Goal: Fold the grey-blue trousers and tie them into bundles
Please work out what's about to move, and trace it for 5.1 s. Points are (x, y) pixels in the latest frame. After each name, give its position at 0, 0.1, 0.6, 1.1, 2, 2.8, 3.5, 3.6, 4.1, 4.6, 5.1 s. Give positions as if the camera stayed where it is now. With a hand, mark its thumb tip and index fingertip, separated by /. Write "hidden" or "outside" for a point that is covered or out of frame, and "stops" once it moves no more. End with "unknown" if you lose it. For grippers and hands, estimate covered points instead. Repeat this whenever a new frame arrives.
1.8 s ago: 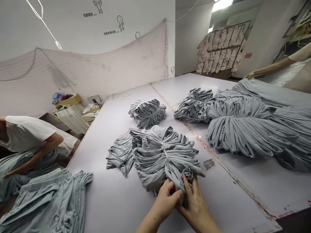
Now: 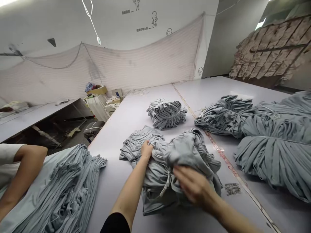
grey fabric tie strip: (166, 183) (166, 183) (166, 183) (168, 182) (165, 178) (163, 172) (172, 184) (171, 184) (165, 178) (169, 177) (162, 168)
left hand: (153, 143)/(152, 143) (152, 143)/(151, 143) (163, 163)/(168, 161) (163, 166)/(170, 160) (166, 179)/(171, 176) (169, 174)/(172, 175) (169, 169)/(172, 170) (167, 165)/(170, 167) (164, 178)/(168, 176) (167, 183)/(166, 189) (169, 179)/(170, 180)

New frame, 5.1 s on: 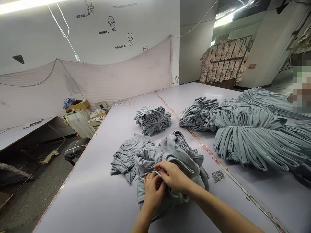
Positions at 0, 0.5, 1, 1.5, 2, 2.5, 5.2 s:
large bundle of grey-blue trousers: (172, 170) (171, 170) (171, 170) (172, 171) (171, 171) (174, 172) (167, 175)
grey fabric tie strip: (155, 173) (160, 180) (158, 178) (162, 173) (179, 185) (241, 173) (230, 172)
pale fabric tie strip: hidden hidden hidden hidden hidden (156, 171) (154, 165)
left hand: (163, 182)/(165, 183) (160, 184)/(162, 185) (159, 191)/(160, 190) (165, 188)/(165, 184) (161, 189)/(167, 181) (155, 184)/(158, 183) (164, 180)/(160, 162)
right hand: (161, 172)/(155, 170) (168, 180)/(167, 183) (165, 177)/(166, 182) (164, 169)/(165, 170) (195, 195)/(202, 201) (237, 174)/(242, 189) (154, 168)/(157, 170)

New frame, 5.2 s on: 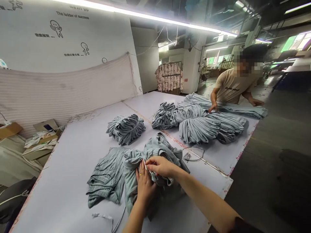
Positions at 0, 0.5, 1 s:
large bundle of grey-blue trousers: (155, 173) (156, 172) (156, 166)
pale fabric tie strip: (145, 166) (147, 167) (142, 173)
left hand: (155, 180)/(147, 165) (149, 177)/(151, 170) (145, 176)/(145, 174)
right hand: (146, 167)/(148, 170) (175, 199)/(177, 199) unknown

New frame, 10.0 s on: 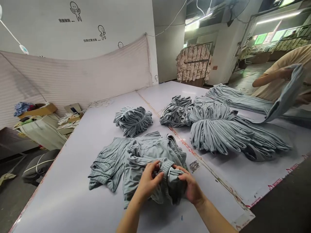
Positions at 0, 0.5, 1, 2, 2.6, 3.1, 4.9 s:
grey-blue cargo trousers: (165, 176) (169, 170) (172, 166) (145, 167) (102, 199) outside outside
left hand: (161, 173)/(160, 161) (161, 167)/(159, 161) (162, 167)/(160, 161) (133, 199)/(125, 188) (49, 229)/(48, 221) outside (136, 223)/(143, 209)
right hand: (179, 177)/(176, 174) (182, 173)/(177, 174) (180, 174)/(176, 173) (130, 199)/(119, 188) (169, 156)/(170, 156) (146, 213)/(146, 209) (205, 218)/(208, 213)

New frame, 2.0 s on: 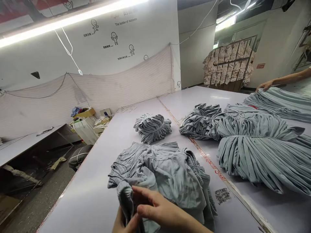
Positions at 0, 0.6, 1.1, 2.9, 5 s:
grey-blue cargo trousers: (153, 184) (117, 200) outside outside (124, 199)
left hand: (142, 212)/(136, 196) (78, 211)/(78, 204) outside outside/(153, 226) (102, 205)/(105, 195)
right hand: (136, 214)/(129, 196) (186, 174)/(188, 173) (155, 231)/(156, 226) outside (135, 176)/(132, 167)

